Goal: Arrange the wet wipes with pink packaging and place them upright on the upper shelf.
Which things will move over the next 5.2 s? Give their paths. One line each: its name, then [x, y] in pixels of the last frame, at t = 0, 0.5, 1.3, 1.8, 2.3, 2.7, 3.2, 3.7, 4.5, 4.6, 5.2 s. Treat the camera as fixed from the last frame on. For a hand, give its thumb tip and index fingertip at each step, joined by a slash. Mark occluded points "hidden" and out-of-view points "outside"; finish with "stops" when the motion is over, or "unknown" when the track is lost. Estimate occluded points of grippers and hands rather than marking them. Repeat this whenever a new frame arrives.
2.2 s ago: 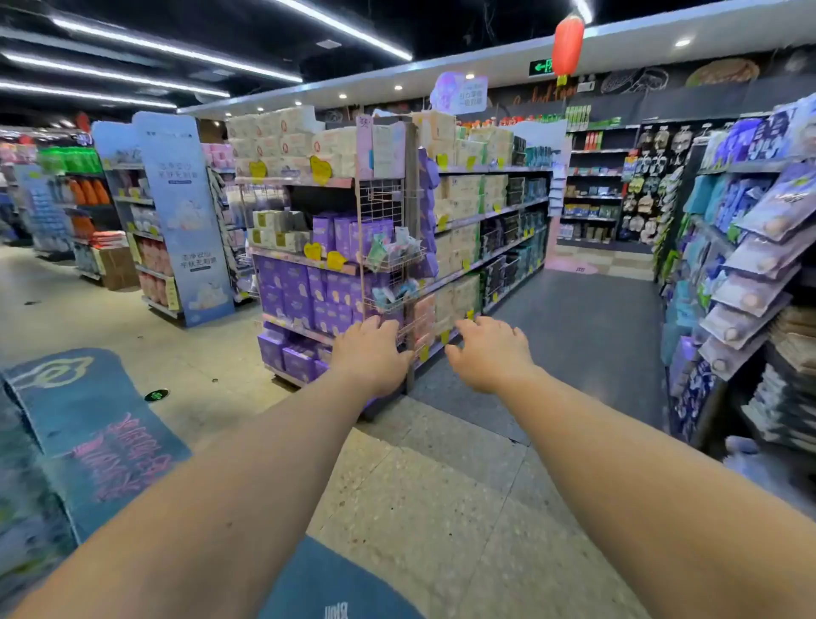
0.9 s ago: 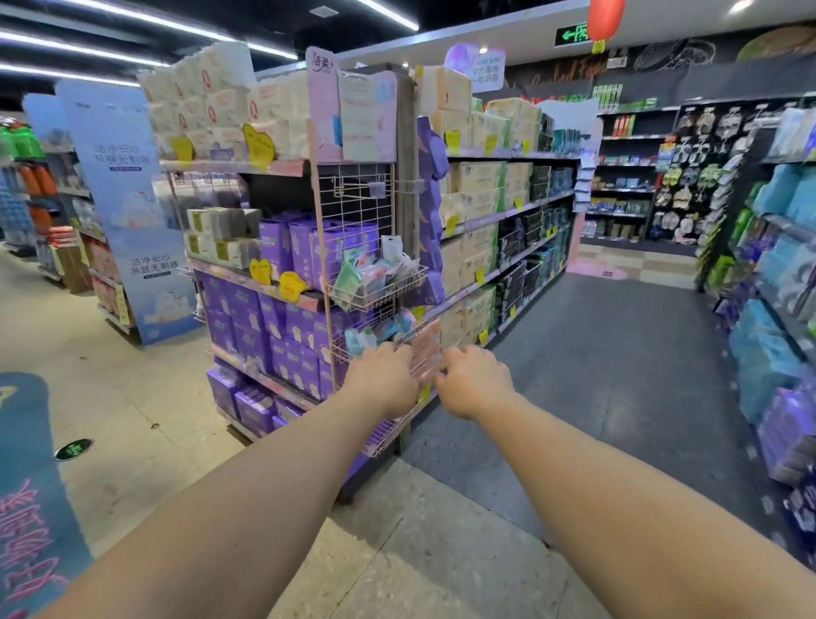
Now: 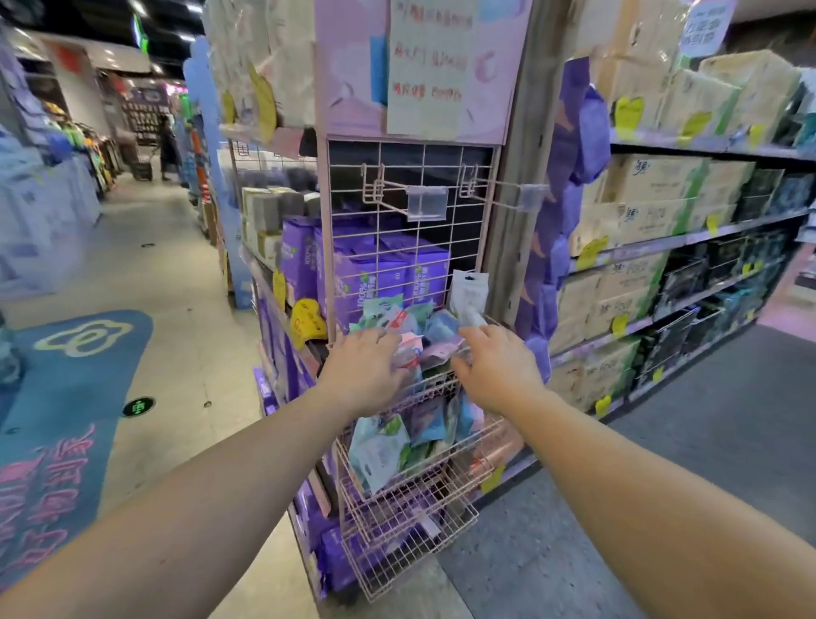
bunch of pink and blue hang-tab wipe packs: [405, 350] [413, 355] [431, 268] [441, 290] [438, 309] [440, 292] [446, 280] [440, 278] [435, 293] [433, 294] [428, 289]
white leaf-print wipe pack: [468, 297] [468, 297] [468, 297] [468, 297] [468, 297] [468, 297] [468, 297] [468, 297] [468, 297] [468, 297] [485, 320]
left hand: [407, 367]/[398, 337] [428, 329]/[408, 327] [444, 324]/[422, 301] [465, 344]/[448, 338] [424, 284]/[423, 288] [395, 312]/[382, 315] [394, 304]/[394, 314] [417, 264]/[422, 267] [447, 305]/[442, 293] [445, 305]/[442, 295] [441, 306]/[433, 289]
right hand: [457, 354]/[461, 330] [454, 336]/[449, 308] [433, 277]/[427, 265] [449, 297]/[440, 284] [445, 302]/[441, 300] [443, 295]/[438, 285] [449, 286]/[445, 270] [442, 285]/[439, 271] [440, 297]/[427, 285] [439, 295]/[425, 282] [467, 289]/[461, 275]

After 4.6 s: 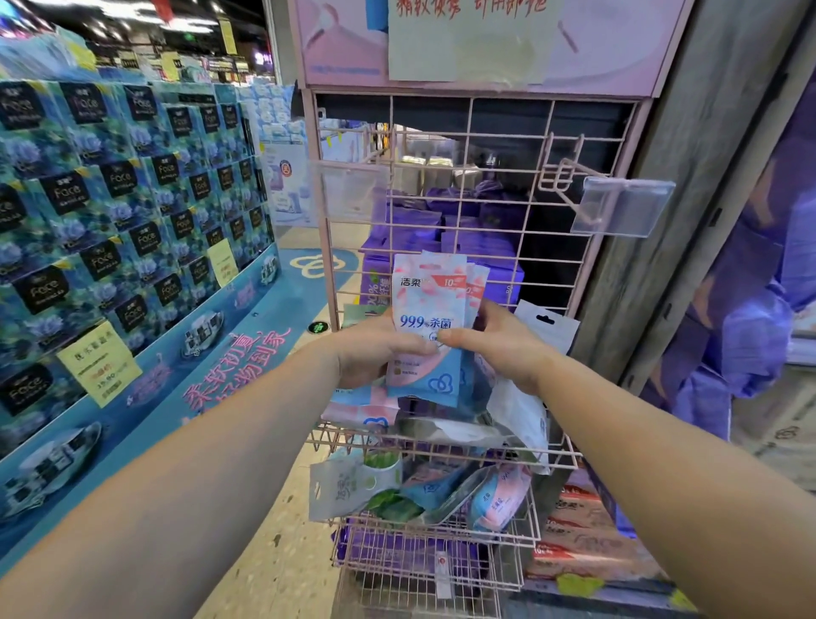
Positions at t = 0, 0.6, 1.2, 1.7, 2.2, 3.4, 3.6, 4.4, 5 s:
bunch of pink and blue hang-tab wipe packs: [432, 328] [428, 320] [425, 320] [425, 329] [426, 330] [411, 323] [410, 322] [393, 312] [410, 317]
white leaf-print wipe pack: [525, 387] [520, 395] [538, 373] [548, 366] [536, 359] [546, 392] stops
thick pink and blue wipe pack: hidden [491, 404] [491, 404] [491, 404] [491, 404] [492, 399] [514, 429] [503, 421] [503, 421]
green and blue wipe pack: hidden hidden hidden [471, 361] [471, 361] [471, 361] [471, 361] [450, 366] [488, 347]
left hand: [438, 351]/[448, 334] [436, 349]/[442, 321] [438, 347]/[438, 316] [436, 354]/[437, 326] [443, 354]/[439, 326] [422, 351]/[422, 324] [425, 349]/[423, 321] [403, 339]/[401, 310] [416, 349]/[412, 314]
right hand: [434, 332]/[443, 307] [504, 338]/[506, 314] [552, 374]/[538, 365] [544, 370]/[554, 355] [543, 368]/[556, 350] [505, 412]/[500, 356] [530, 442]/[505, 400] [466, 359]/[471, 341] [496, 315]/[509, 315]

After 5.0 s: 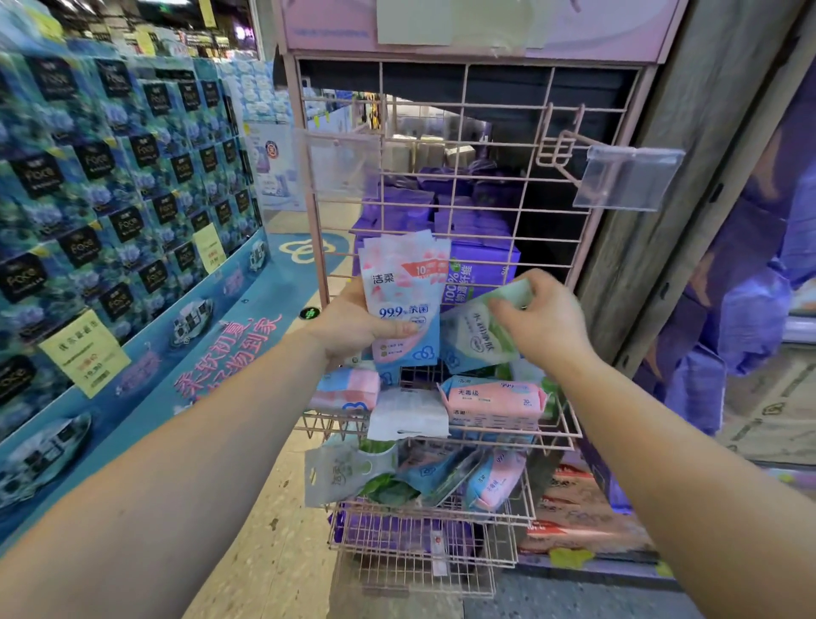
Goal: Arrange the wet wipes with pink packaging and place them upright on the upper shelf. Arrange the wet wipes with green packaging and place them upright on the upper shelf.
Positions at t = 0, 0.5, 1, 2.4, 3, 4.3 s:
bunch of pink and blue hang-tab wipe packs: [404, 300] [451, 323] [451, 334] [442, 325] stops
green and blue wipe pack: [485, 329] [540, 328] [522, 337] [520, 312] [366, 271] [392, 256]
white leaf-print wipe pack: [408, 415] [408, 415] [408, 415] [408, 415] [400, 416] [535, 344]
left hand: [411, 333]/[406, 297] [456, 354]/[446, 314] [451, 352]/[424, 312] [444, 317]/[418, 310] [368, 304]/[366, 286] [395, 285]/[396, 267]
right hand: [493, 296]/[505, 296] [550, 292]/[553, 281] [548, 289]/[535, 286] [518, 300]/[526, 278] [404, 441]/[387, 392] [535, 334]/[532, 326]

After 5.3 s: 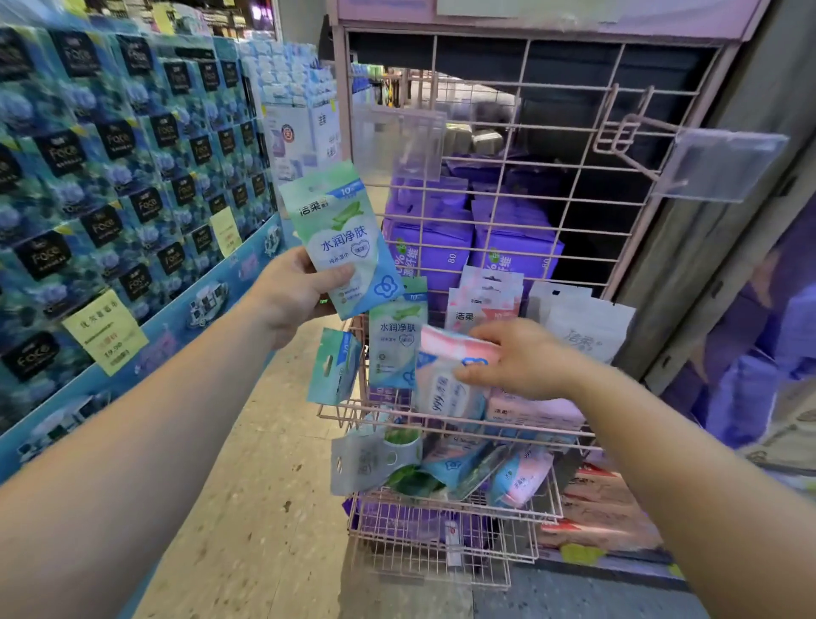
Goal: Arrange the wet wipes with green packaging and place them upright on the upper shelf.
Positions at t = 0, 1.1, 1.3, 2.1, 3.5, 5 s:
green and blue wipe pack: [340, 240] [290, 249] [272, 234] [331, 304] [324, 319] [381, 347]
green and blue wipe pack: [334, 366] [334, 376] [356, 342] [358, 257] [339, 272] [389, 289]
green and blue wipe pack: [396, 334] [396, 334] [396, 334] [396, 334] [384, 348] hidden
left hand: [353, 269]/[352, 257] [302, 273]/[302, 260] [276, 249]/[279, 244] [312, 313]/[335, 302] [318, 323]/[326, 311] [376, 348]/[361, 317]
right hand: [451, 367]/[460, 340] [344, 377]/[314, 344] [368, 325]/[366, 315] [361, 252]/[368, 251] [382, 331]/[395, 322] [401, 303]/[408, 292]

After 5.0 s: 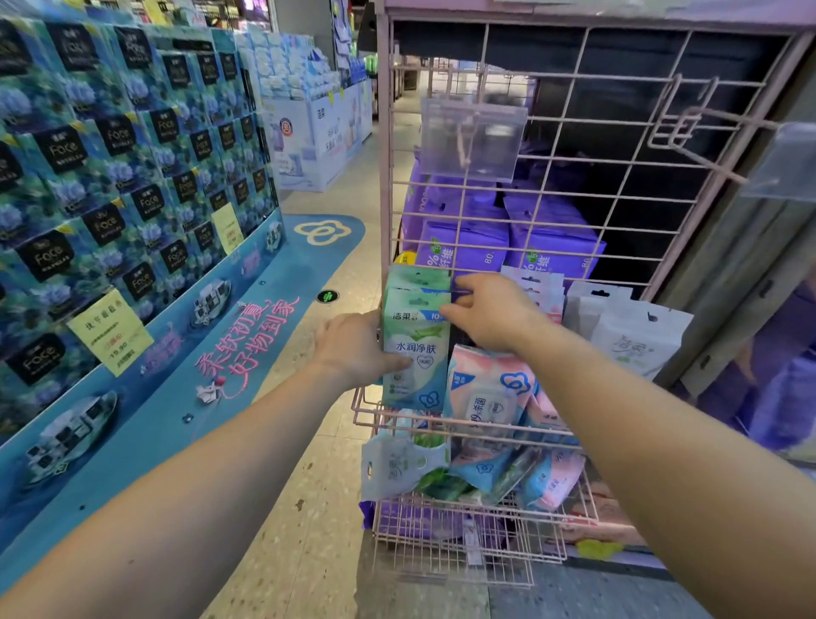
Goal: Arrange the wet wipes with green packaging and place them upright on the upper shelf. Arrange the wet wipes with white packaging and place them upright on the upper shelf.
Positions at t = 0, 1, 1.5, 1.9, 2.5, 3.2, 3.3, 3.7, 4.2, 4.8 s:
white leaf-print wipe pack: [405, 462] [405, 462] [408, 461] [449, 494] [575, 514] [597, 513] [597, 515] [625, 519] [564, 511] [562, 518]
pink and blue hang-tab wipe pack: [479, 463] [479, 463] [479, 463] [479, 463] [479, 463] [479, 463] [479, 463] [499, 469] [497, 483] [516, 538]
left hand: [410, 353]/[392, 320] [416, 409]/[397, 380] [387, 474]/[357, 452] [416, 503]/[411, 500] [504, 502]/[484, 454] [460, 470]/[455, 474] [470, 463]/[456, 468] [530, 481]/[497, 452] [532, 516]/[490, 475] [533, 567]/[525, 538]
right hand: [438, 306]/[443, 295] [440, 485]/[429, 455] [469, 506]/[465, 463] [456, 511]/[457, 452] [580, 555]/[579, 514] [596, 537]/[600, 515] [596, 541]/[599, 520] [618, 540]/[620, 524] [554, 518]/[555, 502] [557, 559]/[537, 531]

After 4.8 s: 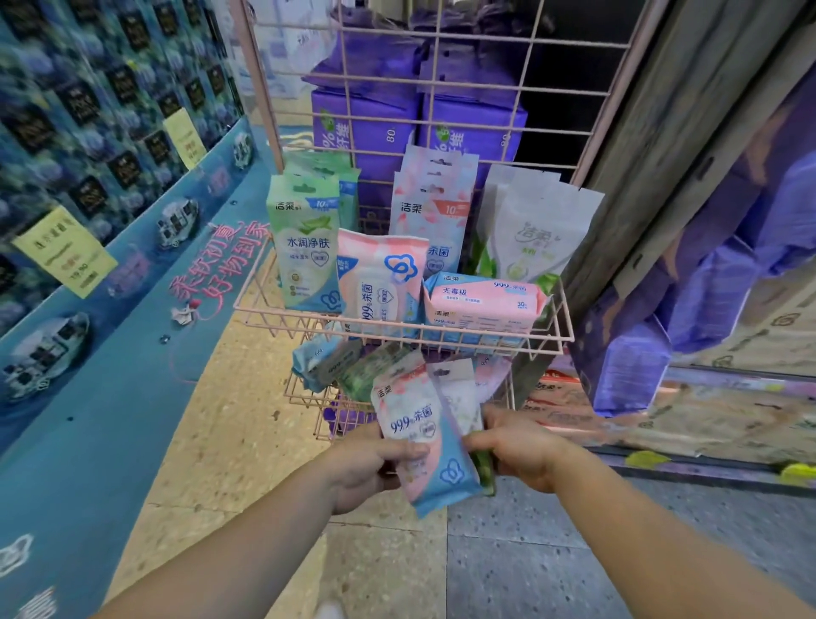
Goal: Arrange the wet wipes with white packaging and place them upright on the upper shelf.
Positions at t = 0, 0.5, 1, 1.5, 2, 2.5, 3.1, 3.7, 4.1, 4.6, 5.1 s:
white leaf-print wipe pack: [464, 415] [463, 363] [599, 176] [529, 226] [534, 219] stops
pink and blue hang-tab wipe pack: [425, 434] [366, 293] [426, 207] stops
white leaf-print wipe pack: [389, 357] [389, 357] [389, 357] [389, 357] [429, 371] [403, 378] [470, 407] [463, 404] [434, 418] [424, 427] [452, 223]
green and blue wipe pack: [366, 374] [366, 374] [366, 374] [366, 374] [366, 374] [382, 370] [397, 367] [385, 364] [374, 438] [288, 442] [255, 221]
left hand: [428, 458]/[430, 433] [370, 357]/[383, 311] [423, 212]/[417, 195] [469, 335]/[471, 332] [442, 391]/[433, 364] [408, 369]/[401, 364] [396, 377]/[375, 356] [409, 369]/[384, 345] [384, 407]/[404, 428] [262, 478]/[312, 433] [248, 241]/[248, 206]
right hand: [457, 451]/[442, 428] [469, 388]/[436, 358] [584, 226]/[585, 188] [520, 254]/[526, 228] [597, 323]/[588, 329] [451, 380]/[452, 386] [461, 393]/[459, 384] [455, 391]/[459, 377] [427, 423]/[422, 404] [436, 445]/[396, 424] [438, 244]/[420, 225]

